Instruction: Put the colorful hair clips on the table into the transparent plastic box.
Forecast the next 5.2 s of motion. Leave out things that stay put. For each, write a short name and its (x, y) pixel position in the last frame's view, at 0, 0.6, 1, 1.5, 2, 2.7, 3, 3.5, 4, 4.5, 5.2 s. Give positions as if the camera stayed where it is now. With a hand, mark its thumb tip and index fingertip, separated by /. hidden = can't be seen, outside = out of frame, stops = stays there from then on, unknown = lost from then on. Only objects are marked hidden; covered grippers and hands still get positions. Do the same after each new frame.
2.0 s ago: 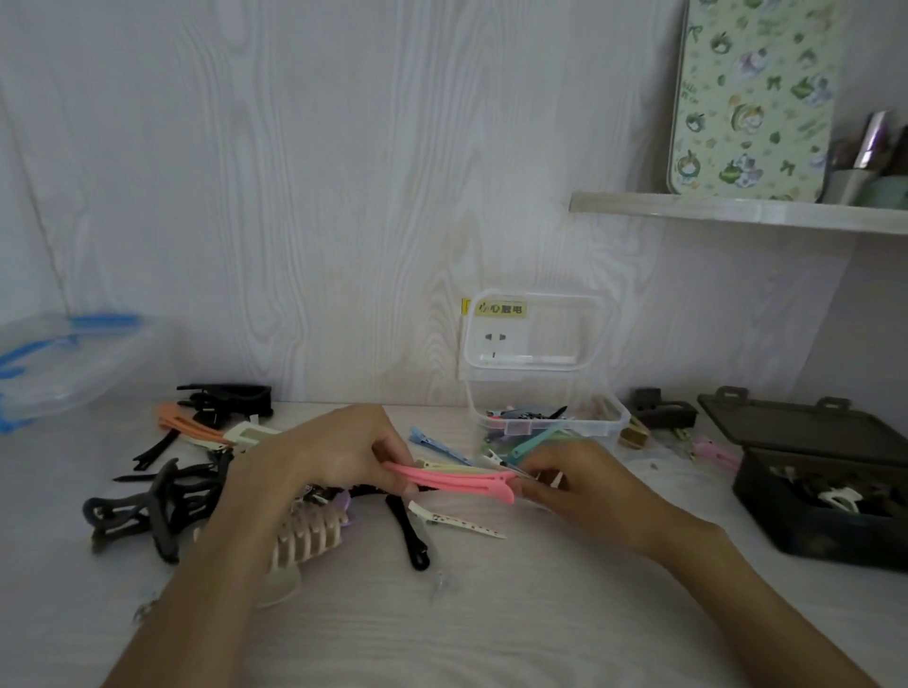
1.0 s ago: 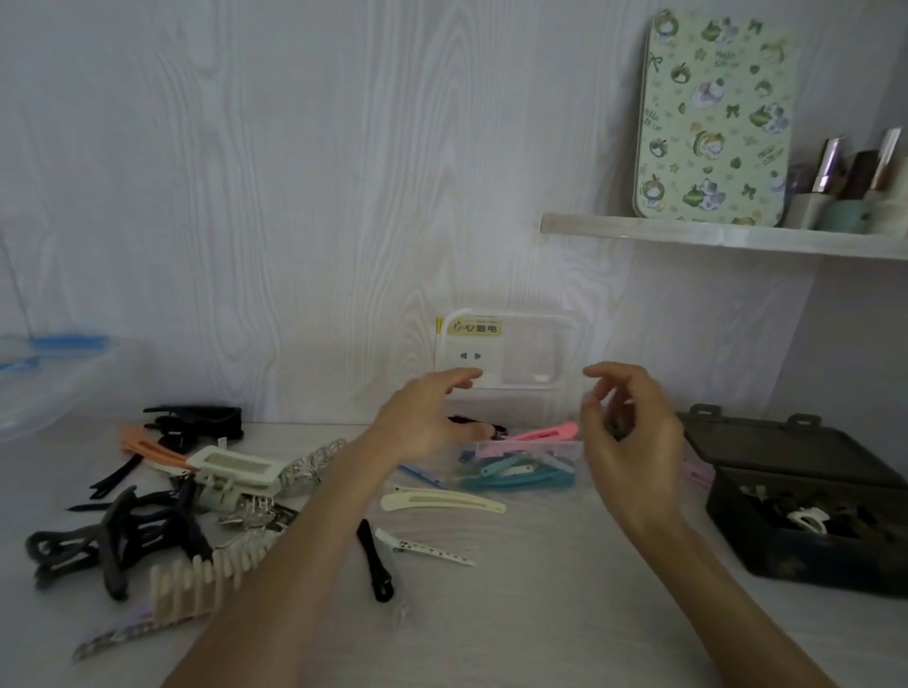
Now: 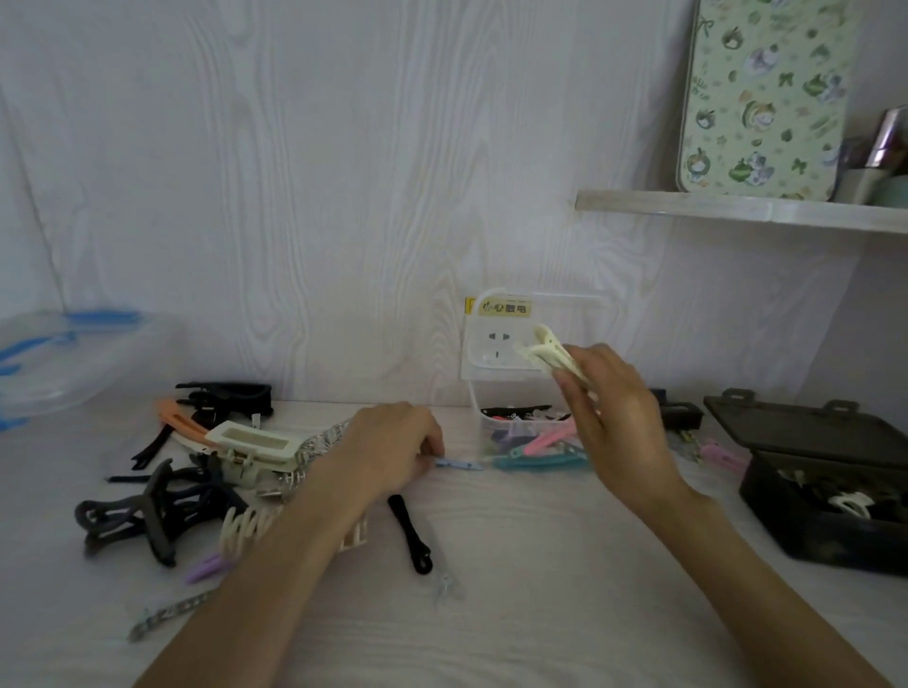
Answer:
pale yellow long hair clip: (562, 356) (552, 418) stops
white dotted hair clip: (548, 363) (528, 440) hidden hidden hidden hidden hidden hidden hidden hidden hidden
blue hair clip: (457, 464) (472, 340) (530, 444) stops
black flat hair clip: (410, 535) (410, 535) (410, 535) (484, 517) (498, 384) hidden hidden hidden hidden hidden hidden
large beige claw clip: (255, 529) (255, 529) (255, 529) (255, 529) (255, 529) (255, 529) (282, 506) (345, 454) (385, 429) stops
purple long hair clip: (210, 567) (210, 567) (210, 567) (210, 567) (210, 567) (210, 567) (210, 567) (276, 546) (380, 445) (551, 415) (551, 415)
gray patterned slim hair clip: (170, 614) (170, 614) (170, 614) (170, 614) (170, 614) (170, 614) (170, 614) (232, 581) hidden hidden hidden
cream rectangular claw clip: (255, 444) (255, 444) (255, 444) (255, 444) (255, 444) (255, 444) (255, 444) (255, 444) (255, 444) (236, 439) (218, 434)
left hand: (435, 448)/(446, 442) (479, 330)/(497, 325) (409, 450)/(451, 455) (466, 514)/(459, 502) (472, 392)/(476, 404) (221, 482)/(238, 471) (104, 467)/(128, 495) (236, 600)/(218, 563) (176, 507)/(169, 530) (524, 377)/(514, 346) (137, 419)/(154, 446)
right hand: (560, 371)/(548, 353) (582, 382)/(569, 374) (435, 567)/(410, 532) (531, 513)/(503, 523) (589, 402)/(569, 396) (386, 513)/(370, 467) (298, 531)/(271, 479) (314, 463)/(326, 434) (385, 458)/(377, 439) (595, 412)/(592, 382) (234, 436)/(231, 414)

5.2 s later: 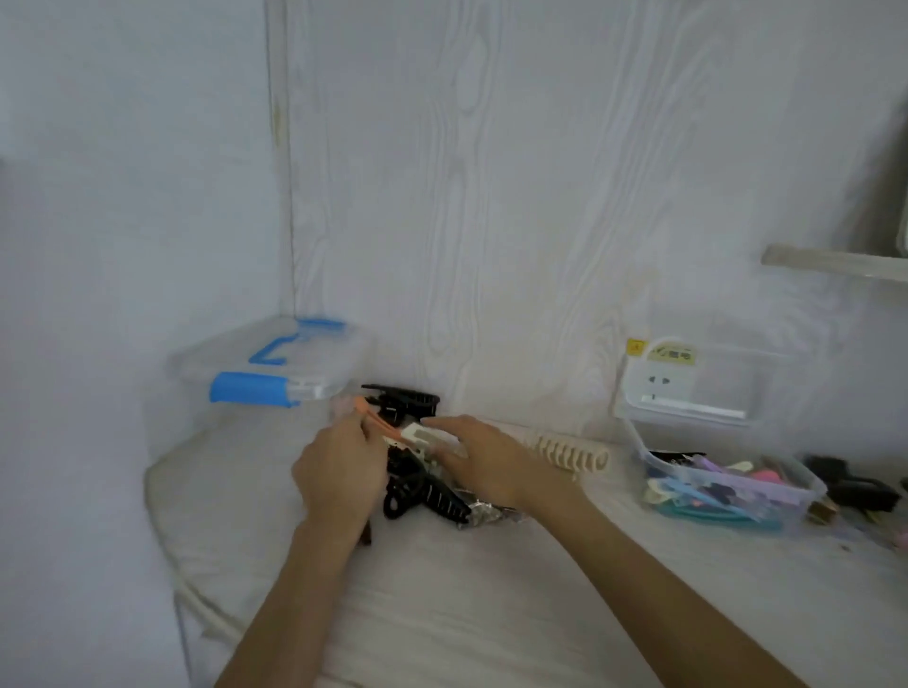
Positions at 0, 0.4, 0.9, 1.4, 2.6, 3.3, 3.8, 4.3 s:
cream rectangular claw clip: (428, 437) (491, 403) (519, 426) stops
orange long hair clip: (379, 420) (379, 420) (379, 420) (379, 420) (379, 420) (379, 420) (402, 431) (518, 379)
small black hair clip: hidden (474, 478) (470, 479) (443, 449) hidden hidden hidden hidden
black alligator hair clip: (349, 436) (349, 436) (349, 436) (349, 436) (349, 436) (385, 444) (412, 450) (572, 398)
left hand: (362, 414)/(365, 437) (402, 418)/(402, 432) (434, 475)/(425, 460) (428, 452)/(397, 437) (664, 422)/(651, 398) (357, 445)/(370, 419) (348, 454)/(357, 436) (378, 411)/(385, 397)
right hand: (429, 440)/(420, 420) (490, 396)/(488, 396) (475, 483)/(489, 471) (416, 438)/(440, 433) (758, 437)/(729, 408) (375, 462)/(402, 445) (428, 449)/(423, 458) (564, 396)/(554, 406)

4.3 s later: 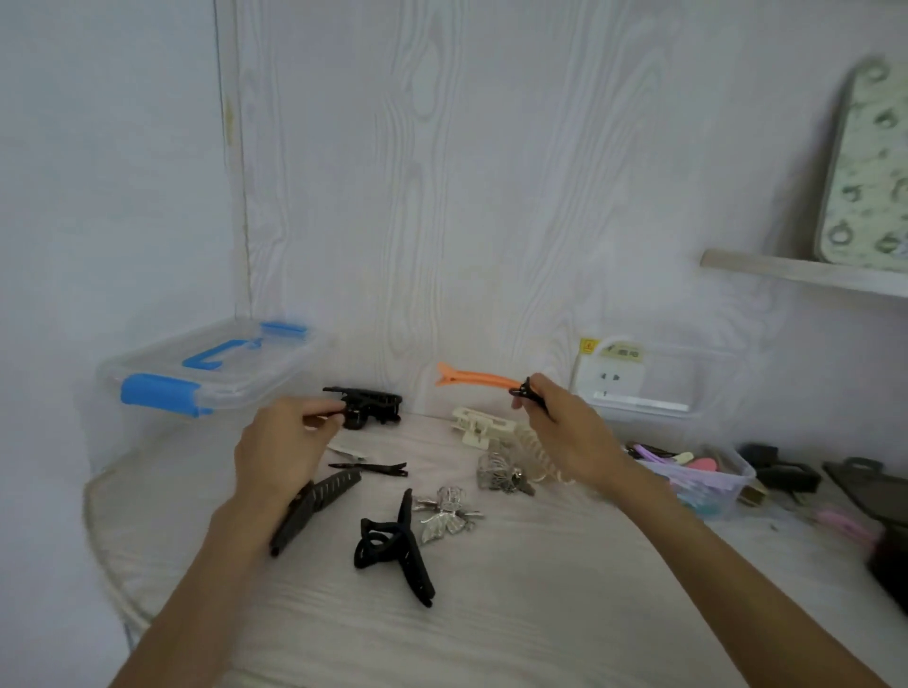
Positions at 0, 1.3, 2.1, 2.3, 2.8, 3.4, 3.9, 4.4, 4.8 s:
orange long hair clip: (480, 379) hidden (623, 450) stops
black alligator hair clip: (531, 396) hidden (649, 451) hidden hidden hidden hidden hidden hidden
thin black hair clip: (369, 468) (369, 468) (441, 428) (577, 419) (865, 454) (865, 454) (865, 454) (865, 454) hidden
white slim printed hair clip: (346, 454) (346, 454) (331, 378) (429, 375) (654, 459) stops
small clear hinged box: (687, 477) (687, 477) (687, 477) (687, 477) (687, 477) (632, 462) (631, 476) (622, 479) (622, 479)
tiny pale hair pin: hidden hidden hidden hidden hidden (768, 522) (762, 531) (718, 433) hidden
left hand: (341, 413)/(348, 399) (323, 457)/(349, 434) (321, 378)/(324, 384) (412, 377)/(418, 381) (665, 419)/(655, 386) (705, 475)/(700, 443) (704, 507)/(708, 484) (641, 394)/(648, 370) (661, 357)/(667, 356)
right hand: (524, 394)/(514, 404) (576, 413)/(563, 378) (455, 421)/(443, 418) (565, 412)/(552, 403) (764, 462)/(749, 452) (826, 534)/(797, 511) (777, 527)/(760, 520) (729, 444)/(714, 428) (660, 442)/(636, 429)

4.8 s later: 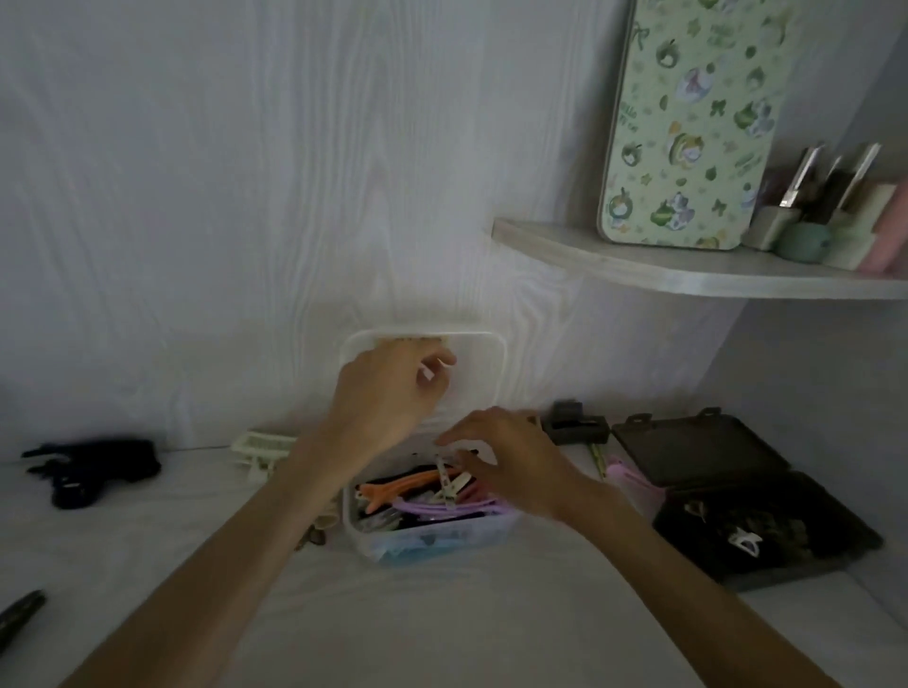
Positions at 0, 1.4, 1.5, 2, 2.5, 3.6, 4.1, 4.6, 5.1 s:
small clear hinged box: (430, 511) (430, 511) (430, 511) (430, 511) (430, 511) (430, 511) (430, 511) (425, 484) (472, 473)
dark hinged plastic box: (759, 529) (798, 545) (804, 550) (786, 556) (767, 528) (764, 513) stops
light pink long hair clip: (634, 479) (634, 479) (634, 479) (629, 483) (609, 463) (591, 390) (483, 437) (424, 424) (424, 424)
yellow patterned hair clip: (599, 458) hidden hidden (621, 481) hidden (606, 415) (582, 503) (442, 447) (442, 447)
left hand: (448, 362)/(458, 354) (604, 488)/(610, 483) (586, 479)/(597, 469) (601, 502)/(588, 473) (582, 483)/(561, 488) (602, 438)/(599, 443) (448, 453)/(444, 461) (309, 447)/(319, 451) (391, 482)/(402, 495)
right hand: (455, 452)/(433, 439) (722, 448)/(711, 461) (762, 488)/(735, 491) (878, 611)/(699, 496) (696, 410)/(661, 382) (616, 400)/(603, 404) (573, 483)/(562, 482) (484, 456)/(480, 437) (538, 492)/(529, 467)

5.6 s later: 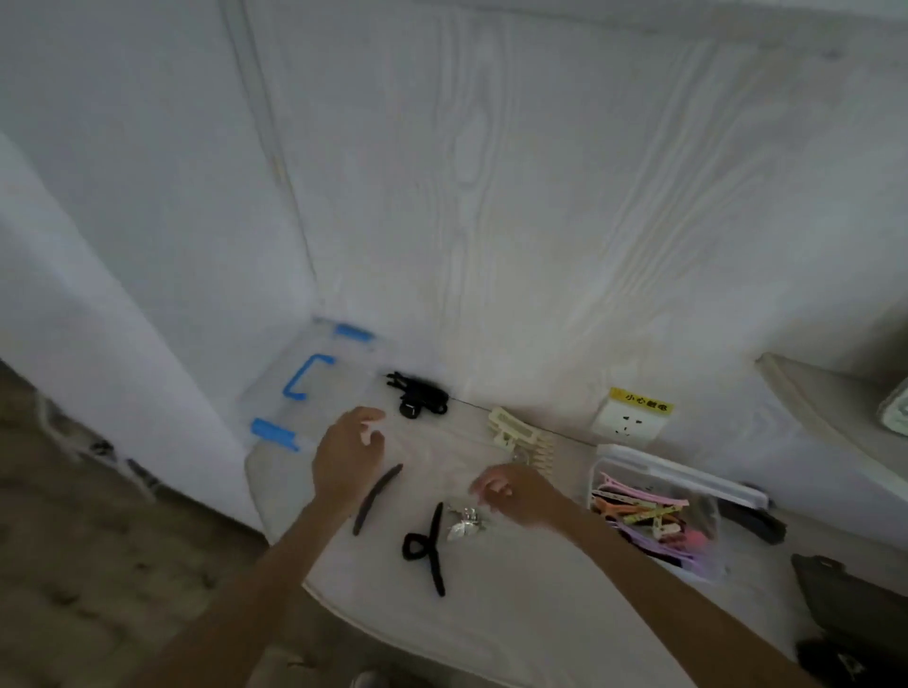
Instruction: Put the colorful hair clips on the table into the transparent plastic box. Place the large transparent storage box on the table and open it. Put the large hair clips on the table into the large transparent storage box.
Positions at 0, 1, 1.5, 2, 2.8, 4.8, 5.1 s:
large clear storage box with blue latches: (315, 400) (359, 439) (365, 445) (364, 442) (380, 439) stops
clear lid with blue handle: (308, 379) (358, 419) (364, 424) (361, 418) (315, 347) (328, 368) (328, 368)
left hand: (370, 433)/(383, 414) (298, 427)/(291, 395) (272, 445)/(260, 435) (291, 445)/(276, 429) (254, 406)/(223, 370) (296, 466)/(296, 455) (334, 525)/(331, 520)
right hand: (491, 494)/(473, 498) (381, 444)/(422, 390) (451, 438)/(452, 434) (417, 444)/(420, 434) (390, 358)/(386, 328) (355, 441)/(362, 439) (401, 482)/(419, 496)

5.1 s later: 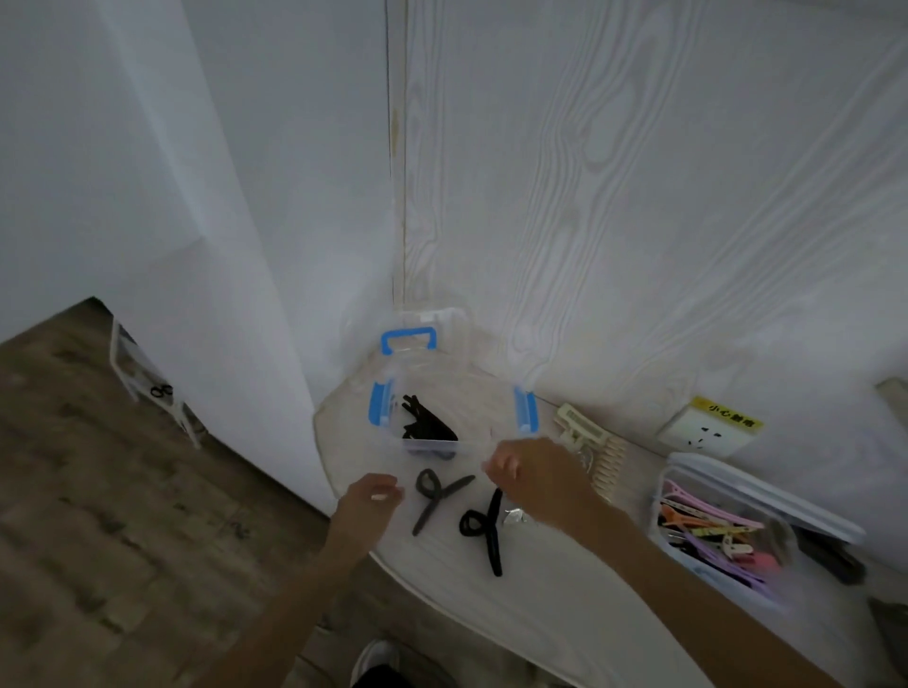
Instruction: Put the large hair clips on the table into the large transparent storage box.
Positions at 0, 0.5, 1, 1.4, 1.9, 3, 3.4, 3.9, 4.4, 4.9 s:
large beige claw clip: (609, 468) (609, 468) (609, 468) (609, 468) (609, 468) (609, 468) (609, 468) (609, 468) (611, 453) (598, 523)
cream rectangular claw clip: (582, 427) (582, 427) (582, 427) (582, 427) (582, 427) (582, 427) (582, 427) (582, 427) (590, 430) (585, 469)
silver wire claw clip: (576, 473) (576, 473) (576, 473) (576, 473) (572, 499) (489, 383) (480, 411) stops
silver butterfly claw clip: (515, 514) (515, 514) (515, 514) (515, 514) (525, 523) (442, 388) (447, 407) (453, 419) (459, 431) (459, 431)
large brown looped claw clip: (437, 495) (426, 499) (427, 407) stops
large black looped claw clip: (485, 528) (501, 528) (498, 397) (458, 430) stops
left hand: (402, 491)/(397, 487) (417, 530)/(417, 535) (422, 418)/(404, 408) (472, 404)/(461, 419) (525, 541)/(528, 519) (454, 385)/(450, 377) (459, 398)/(452, 383) (505, 451)/(529, 442) (563, 446)/(580, 414) (569, 463)/(585, 453)
right hand: (484, 458)/(498, 476) (506, 525)/(517, 540) (499, 395)/(521, 406) (539, 388)/(539, 397) (582, 543)/(582, 500) (482, 389)/(495, 365) (496, 407)/(494, 395) (601, 519)/(610, 480) (612, 494)/(618, 463) (594, 539)/(598, 511)

